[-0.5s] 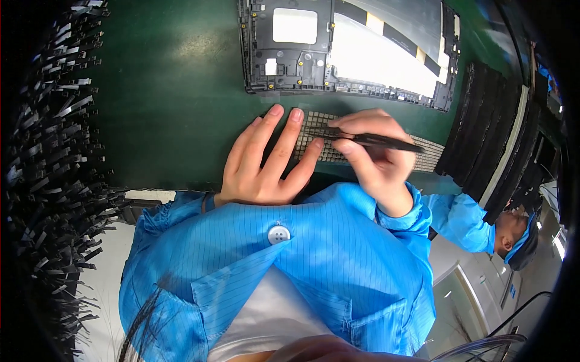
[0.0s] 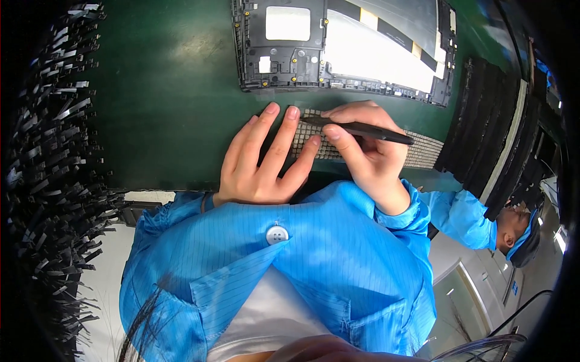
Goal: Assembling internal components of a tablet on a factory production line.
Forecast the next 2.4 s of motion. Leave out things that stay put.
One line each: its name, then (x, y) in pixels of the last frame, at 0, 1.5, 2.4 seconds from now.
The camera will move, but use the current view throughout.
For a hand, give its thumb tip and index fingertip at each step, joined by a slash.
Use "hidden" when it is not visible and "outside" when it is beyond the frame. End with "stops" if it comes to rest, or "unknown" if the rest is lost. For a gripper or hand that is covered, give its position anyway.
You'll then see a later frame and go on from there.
black tweezers: (359, 129) (458, 139) (370, 161)
right hand: (326, 131)/(335, 116) (425, 123)/(442, 116) (340, 153)/(354, 140)

